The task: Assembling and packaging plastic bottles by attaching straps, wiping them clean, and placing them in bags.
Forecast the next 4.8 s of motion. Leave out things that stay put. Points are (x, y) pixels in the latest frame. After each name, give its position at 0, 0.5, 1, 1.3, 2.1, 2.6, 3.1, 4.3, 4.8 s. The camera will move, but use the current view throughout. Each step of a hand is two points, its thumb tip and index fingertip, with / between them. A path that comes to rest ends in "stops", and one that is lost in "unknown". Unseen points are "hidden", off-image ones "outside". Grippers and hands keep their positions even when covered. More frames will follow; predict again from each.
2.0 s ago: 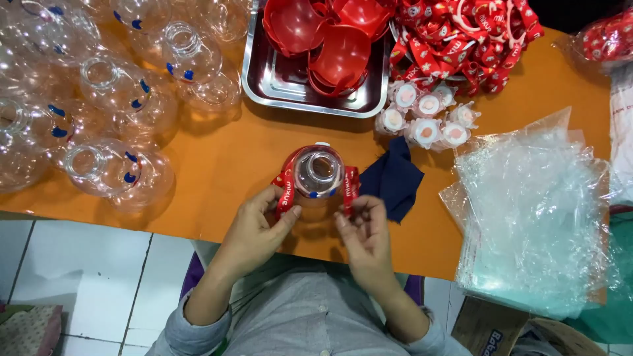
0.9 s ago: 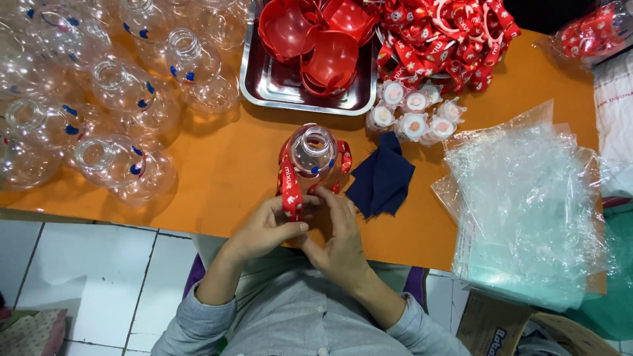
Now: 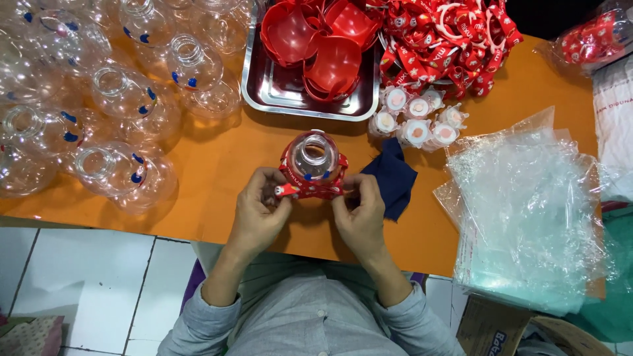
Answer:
clear snowman-shaped plastic bottle: (314, 166) (311, 154) (316, 167) (318, 161) (313, 160) (315, 164) (327, 153) stops
red printed strap: (311, 189) (310, 175) (315, 191) (315, 184) (312, 182) (309, 187) (310, 179) stops
left hand: (287, 200)/(283, 182) (276, 181)/(284, 130) (285, 190)/(295, 148) (289, 189)/(294, 138) (278, 183)/(288, 144) (290, 198)/(288, 142) (288, 204)/(268, 148) (322, 195)/(294, 153) (317, 195)/(284, 154)
right hand: (339, 193)/(343, 183) (328, 181)/(335, 136) (343, 193)/(343, 148) (342, 176)/(344, 153) (338, 180)/(341, 155) (339, 189)/(349, 156) (362, 197)/(375, 169) (523, 228)/(554, 224) (539, 232)/(541, 223)

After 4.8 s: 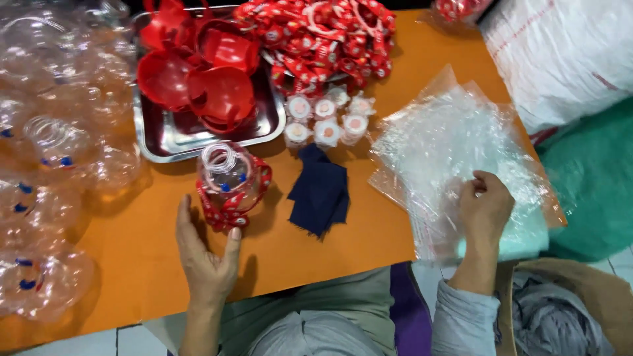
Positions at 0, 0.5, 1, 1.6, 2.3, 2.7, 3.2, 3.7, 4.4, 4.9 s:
red printed strap: (228, 211) (228, 211) (228, 211) (228, 211) (233, 197) stops
white bottle cap with pink center: (327, 133) (327, 133) (328, 133) (302, 138) (202, 160) (210, 153) (202, 158) (205, 158) stops
left hand: (235, 229)/(186, 199) (236, 232)/(185, 200) (237, 233)/(186, 200) (229, 228)/(176, 196) (250, 190)/(203, 143) (251, 189)/(202, 141) (245, 187)/(200, 147) stops
right hand: (475, 184)/(475, 174) (400, 161)/(405, 146) (332, 147)/(324, 117) (286, 138)/(282, 114) (203, 173)/(187, 153) (206, 170)/(206, 150) (193, 174)/(178, 146) (217, 171)/(175, 136) (205, 189)/(189, 110) (207, 201)/(177, 102)

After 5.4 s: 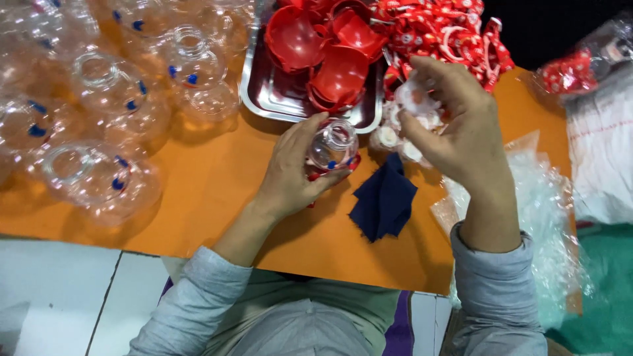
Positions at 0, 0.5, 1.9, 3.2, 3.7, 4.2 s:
white bottle cap with pink center: (417, 98) (406, 132) (445, 147) (347, 131) stops
right hand: (407, 110)/(412, 58) (393, 139)/(405, 107) (440, 158)/(449, 139) (328, 166)/(352, 86) (330, 174)/(345, 87) (339, 142)/(343, 120)

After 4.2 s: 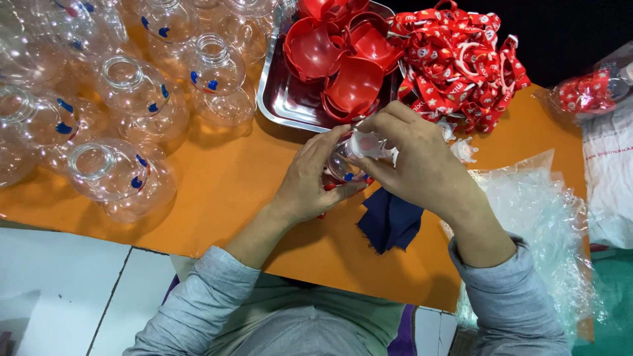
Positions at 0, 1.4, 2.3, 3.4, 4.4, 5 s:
red printed strap: (333, 184) (335, 197) stops
clear plastic bag: hidden (590, 291) (601, 258) (369, 254) (382, 270) (377, 264)
left hand: (364, 185)/(349, 128) (346, 228)/(320, 181) (357, 257)/(359, 240) (326, 240)/(323, 208) (352, 226)/(364, 217) (321, 215)/(334, 212)
right hand: (354, 154)/(359, 134) (513, 284)/(522, 280) (559, 279)/(559, 275) (415, 259)/(419, 259) (426, 283)/(413, 212) (433, 209)/(404, 214)

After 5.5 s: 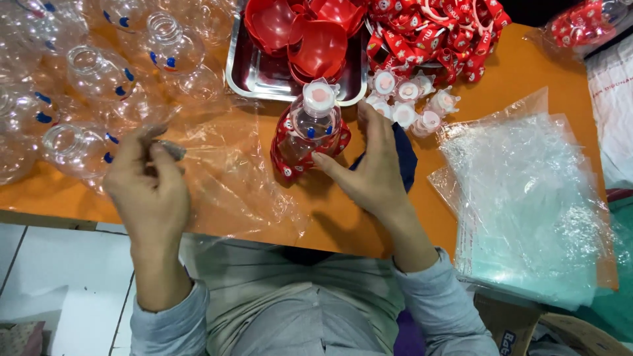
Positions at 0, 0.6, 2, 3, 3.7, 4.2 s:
clear snowman-shaped plastic bottle: (312, 130) (321, 131) (327, 129) stops
red printed strap: (297, 160) (297, 158) (304, 158) (300, 153) (310, 158) (313, 155)
white bottle cap with pink center: (318, 96) (331, 99) (339, 99) stops
clear plastic bag: (232, 178) (227, 166) stops
left hand: (152, 148)/(166, 131) (273, 161)/(266, 139) (304, 180)/(294, 178) (298, 162)/(293, 153) (303, 179)/(313, 160) (296, 168)/(294, 166)
right hand: (316, 156)/(357, 106) (303, 138)/(335, 101) (308, 134)/(349, 101) (302, 180)/(312, 172) (297, 180)/(302, 173) (324, 173)/(324, 173)

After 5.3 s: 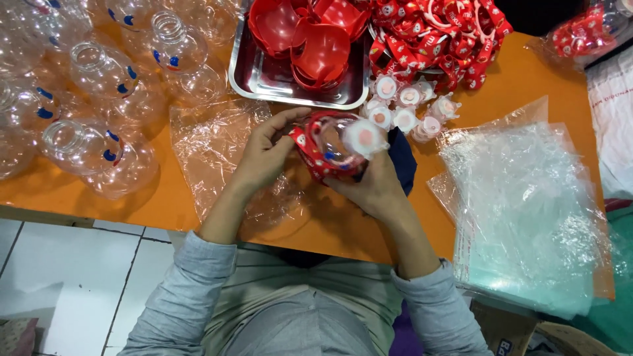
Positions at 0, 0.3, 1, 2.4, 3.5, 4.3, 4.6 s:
clear snowman-shaped plastic bottle: (336, 145) (333, 172) (362, 232) (405, 219) (413, 219) (387, 214) (389, 209)
red printed strap: (315, 158) (308, 171) (328, 225) (392, 220) (400, 221) (364, 212) (365, 205)
white bottle cap with pink center: (366, 137) (372, 188) (397, 261) (475, 207) (479, 214) (446, 223) (446, 219)
clear plastic bag: (224, 163) (224, 163) (224, 163) (275, 165) (293, 161) (304, 162) (311, 161)
left hand: (296, 144)/(313, 112) (304, 142)/(321, 117) (328, 187)/(361, 175) (327, 220)/(284, 175) (316, 202)/(323, 182) (340, 222)/(346, 182) (341, 222)/(348, 181)
right hand: (323, 179)/(340, 140) (317, 201)/(364, 121) (354, 239)/(371, 215) (382, 252)/(394, 208) (384, 242)/(418, 198) (355, 236)/(406, 195) (356, 227)/(416, 193)

